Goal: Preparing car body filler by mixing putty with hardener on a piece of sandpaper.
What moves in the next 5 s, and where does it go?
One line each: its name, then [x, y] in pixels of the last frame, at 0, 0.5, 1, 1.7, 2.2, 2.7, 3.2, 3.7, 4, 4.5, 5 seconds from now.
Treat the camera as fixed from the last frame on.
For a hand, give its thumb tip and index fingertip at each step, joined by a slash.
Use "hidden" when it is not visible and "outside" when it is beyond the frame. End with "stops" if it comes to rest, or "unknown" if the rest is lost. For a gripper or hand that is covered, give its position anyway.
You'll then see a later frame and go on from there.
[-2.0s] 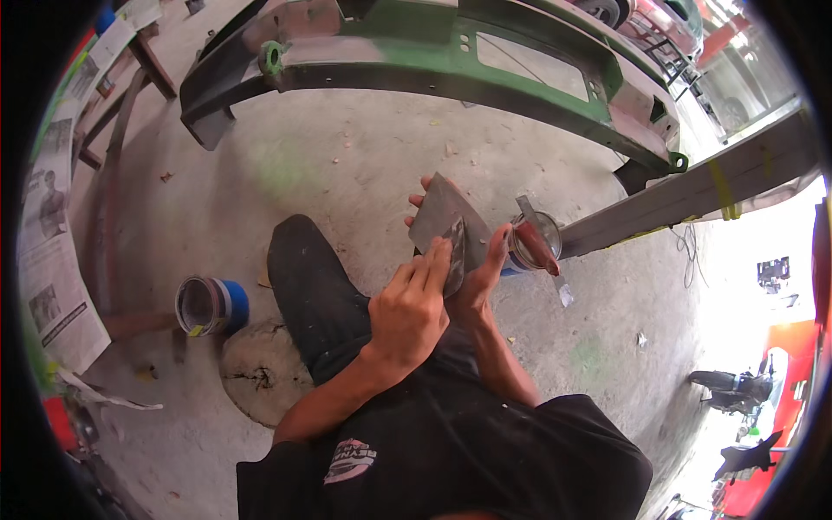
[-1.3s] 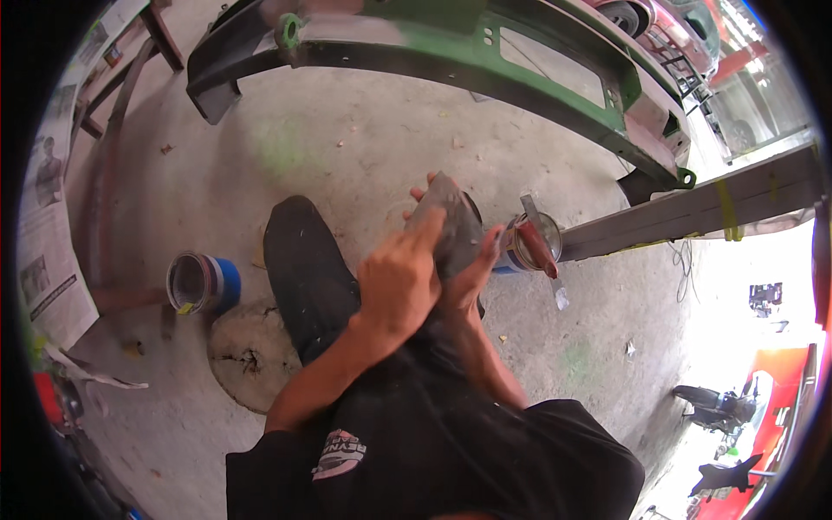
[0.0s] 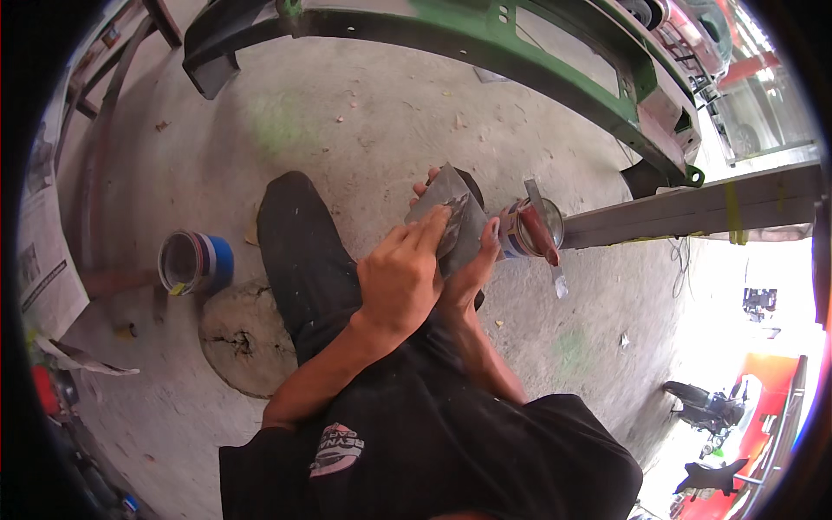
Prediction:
dark smeared putty spreader: [451, 231] [456, 240] [437, 222] [423, 200] [353, 186] [434, 277] [412, 266] [386, 252] [392, 248] [393, 232] [400, 243]
light grey mixing sheet: [452, 205] [451, 204] [454, 225] [435, 248] [436, 227] [434, 221] [455, 223] [462, 224] [462, 225] [450, 249] [448, 244]
left hand: [431, 251]/[445, 207] [432, 265]/[448, 221] [420, 248]/[437, 199] [406, 227]/[413, 184] [353, 199]/[353, 188] [431, 276]/[443, 255] [403, 263]/[423, 237] [385, 251]/[398, 225] [396, 247]/[403, 222] [401, 229]/[410, 207] [399, 240]/[410, 217]
right hand: [503, 218]/[450, 176] [502, 212]/[460, 176] [492, 225]/[449, 182] [463, 242]/[430, 205] [495, 212]/[460, 177] [516, 197]/[418, 167] [544, 204]/[438, 166] [548, 204]/[441, 164] [546, 205]/[435, 162] [542, 224]/[416, 185] [542, 224]/[406, 183]

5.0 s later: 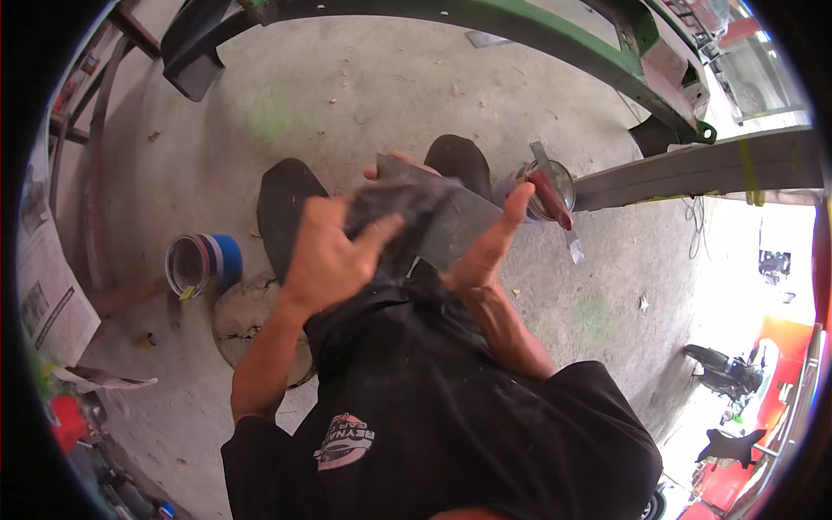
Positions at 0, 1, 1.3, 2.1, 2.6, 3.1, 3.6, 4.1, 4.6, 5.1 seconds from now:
dark smeared putty spreader: [398, 222] [427, 249] [413, 226] [381, 227] [375, 207] [423, 259] [322, 227] [413, 222] [410, 244] [395, 234]
light grey mixing sheet: [449, 218] [407, 197] [441, 227] [436, 207] [443, 204] [424, 205] [425, 197] [432, 192] [409, 188] [435, 218]
left hand: [396, 219]/[406, 194] [403, 222]/[401, 203] [409, 217]/[409, 197] [391, 219]/[387, 202] [395, 228]/[395, 207] [421, 256]/[425, 225] [318, 221]/[311, 205] [394, 243]/[410, 210] [399, 230]/[399, 204] [379, 214]/[378, 196]
right hand: [548, 189]/[399, 159] [535, 197]/[395, 163] [537, 197]/[397, 166] [544, 195]/[405, 154] [544, 188]/[410, 149] [531, 189]/[415, 152] [442, 158]/[428, 159] [491, 142]/[384, 150] [484, 176]/[377, 176] [469, 208]/[387, 178]

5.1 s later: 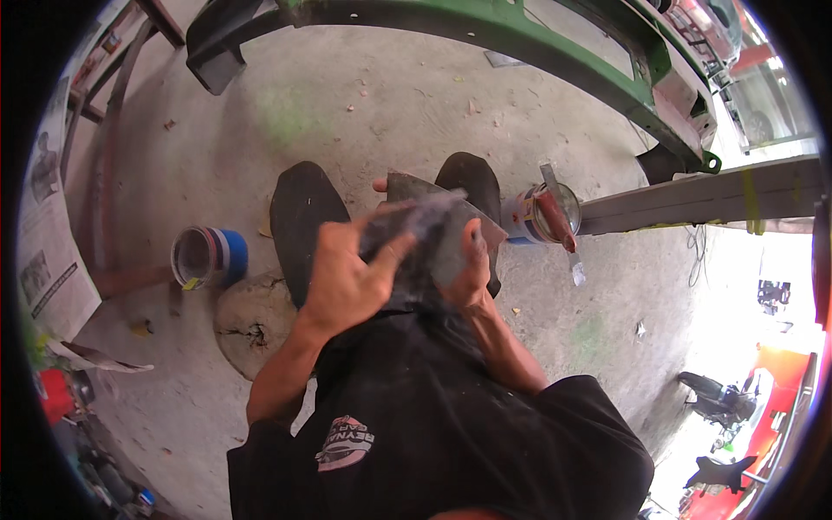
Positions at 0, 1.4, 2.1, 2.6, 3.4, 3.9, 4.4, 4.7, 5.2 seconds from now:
dark smeared putty spreader: [411, 242] [420, 250] [376, 213] [367, 213] [428, 241] [421, 252] [429, 263] stops
light grey mixing sheet: [450, 230] [431, 213] [447, 237] [433, 233] [408, 217] [393, 208] [412, 215] stops
left hand: [397, 221]/[397, 204] [416, 243]/[417, 229] [402, 218]/[395, 207] [367, 209]/[368, 198] [429, 242]/[425, 229] [414, 244]/[422, 229] [432, 265]/[431, 252] [422, 252]/[423, 236] [417, 251]/[421, 231]
right hand: [485, 223]/[406, 188] [510, 235]/[404, 181] [505, 238]/[411, 199] [532, 213]/[399, 175] [537, 203]/[382, 188] [538, 212]/[383, 194] [548, 217]/[393, 179] [554, 217]/[397, 169] [551, 215]/[392, 177]

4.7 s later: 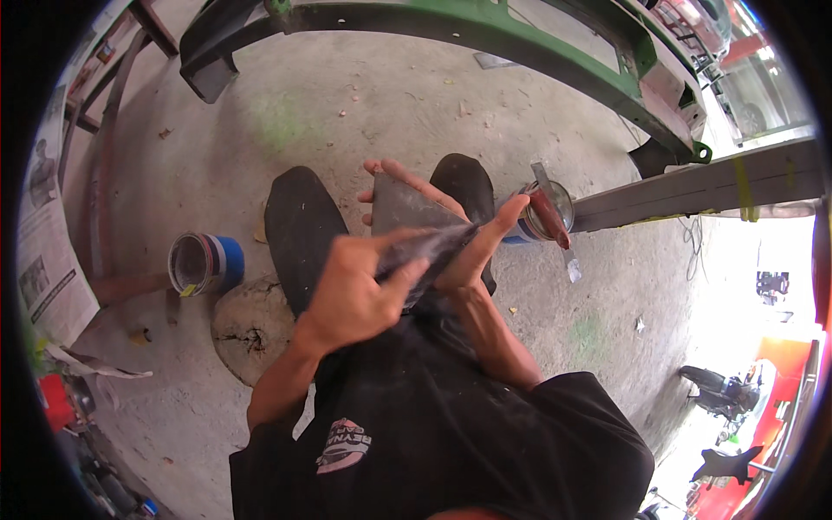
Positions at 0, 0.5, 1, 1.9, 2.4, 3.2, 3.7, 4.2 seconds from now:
dark smeared putty spreader: [421, 257] [419, 257] [418, 258] [414, 213] [271, 203] [333, 252] [428, 214] [426, 201]
light grey mixing sheet: [406, 209] [403, 209] [404, 210] [417, 244] [428, 226] [436, 199] [430, 182] [436, 184]
left hand: [414, 249]/[414, 234] [409, 248]/[413, 230] [420, 262]/[427, 244] [389, 232]/[404, 185] [270, 188]/[271, 187] [338, 257]/[348, 226] [401, 243]/[418, 186] [404, 237]/[422, 180]
right hand: [544, 212]/[388, 170] [541, 210]/[383, 178] [539, 208]/[385, 178] [442, 241]/[416, 170] [472, 225]/[436, 171] [468, 192]/[454, 174] [442, 221]/[432, 173] [445, 216]/[442, 176]

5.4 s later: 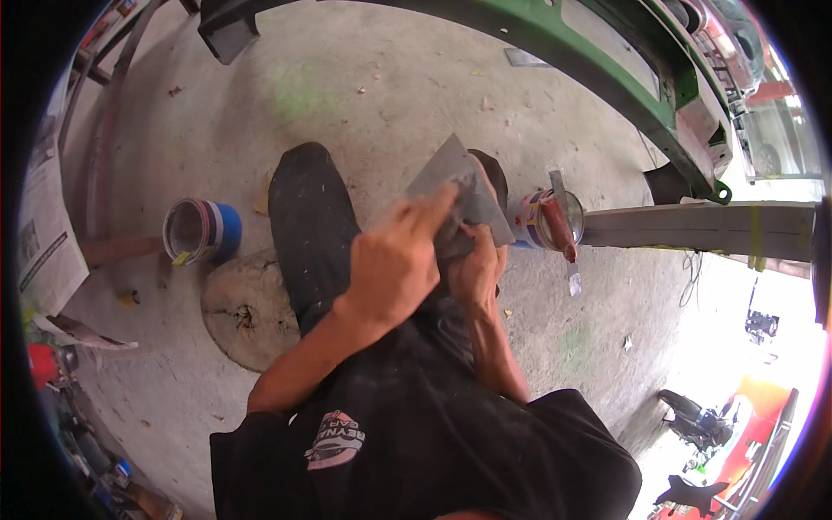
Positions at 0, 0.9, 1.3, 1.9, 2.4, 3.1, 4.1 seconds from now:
dark smeared putty spreader: [450, 218] [471, 240] [451, 235] [389, 208] [418, 234] [429, 247] [359, 181]
light grey mixing sheet: [463, 187] [454, 187] [448, 192] [463, 217] [470, 221] [456, 210] [400, 150]
left hand: [424, 238]/[446, 184] [430, 256]/[465, 208] [417, 241]/[449, 190] [398, 198]/[407, 175] [418, 226]/[418, 208] [422, 230]/[423, 212] [351, 175]/[334, 153]
right hand: [462, 227]/[461, 179] [470, 225]/[463, 193] [456, 230]/[453, 184] [497, 223]/[457, 174] [530, 203]/[439, 172] [528, 204]/[423, 181] [419, 207]/[395, 142]

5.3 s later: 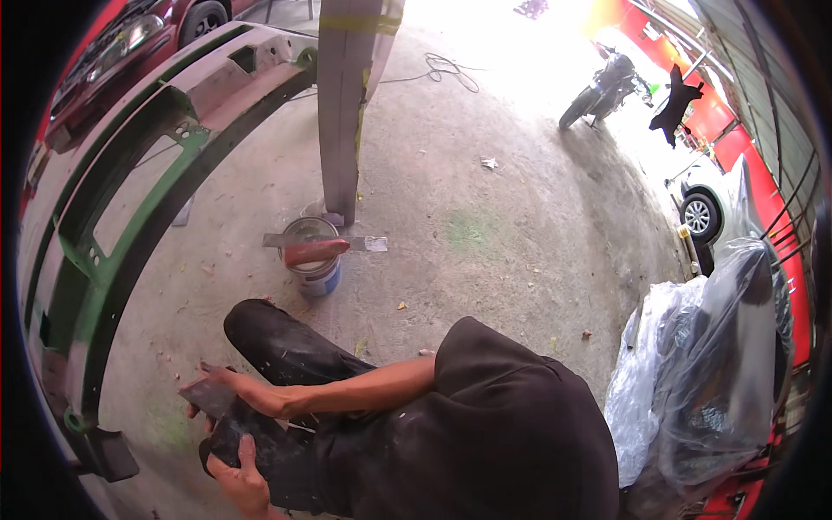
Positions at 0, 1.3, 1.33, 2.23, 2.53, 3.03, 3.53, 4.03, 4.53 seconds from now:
dark smeared putty spreader: [238, 438] [207, 430] [195, 425] [183, 425] [215, 471] [272, 496] [247, 499] [231, 476] [289, 479]
light grey mixing sheet: [208, 396] [196, 404] [202, 409] [210, 425] [259, 391] [305, 338] [290, 296] [277, 437] [240, 406]
left hand: [240, 438]/[223, 426] [218, 425]/[210, 420] [216, 424]/[211, 420] [195, 430]/[194, 431] [203, 470]/[198, 467] [255, 501]/[248, 501] [232, 505]/[233, 496] [224, 484]/[223, 473] [266, 482]/[263, 472]
right hand: [204, 367]/[189, 405] [206, 405]/[188, 390] [207, 407]/[190, 391] [218, 422]/[202, 411] [242, 373]/[236, 373] [277, 316]/[300, 308] [277, 284]/[276, 279] [256, 432]/[269, 423] [221, 397]/[232, 393]

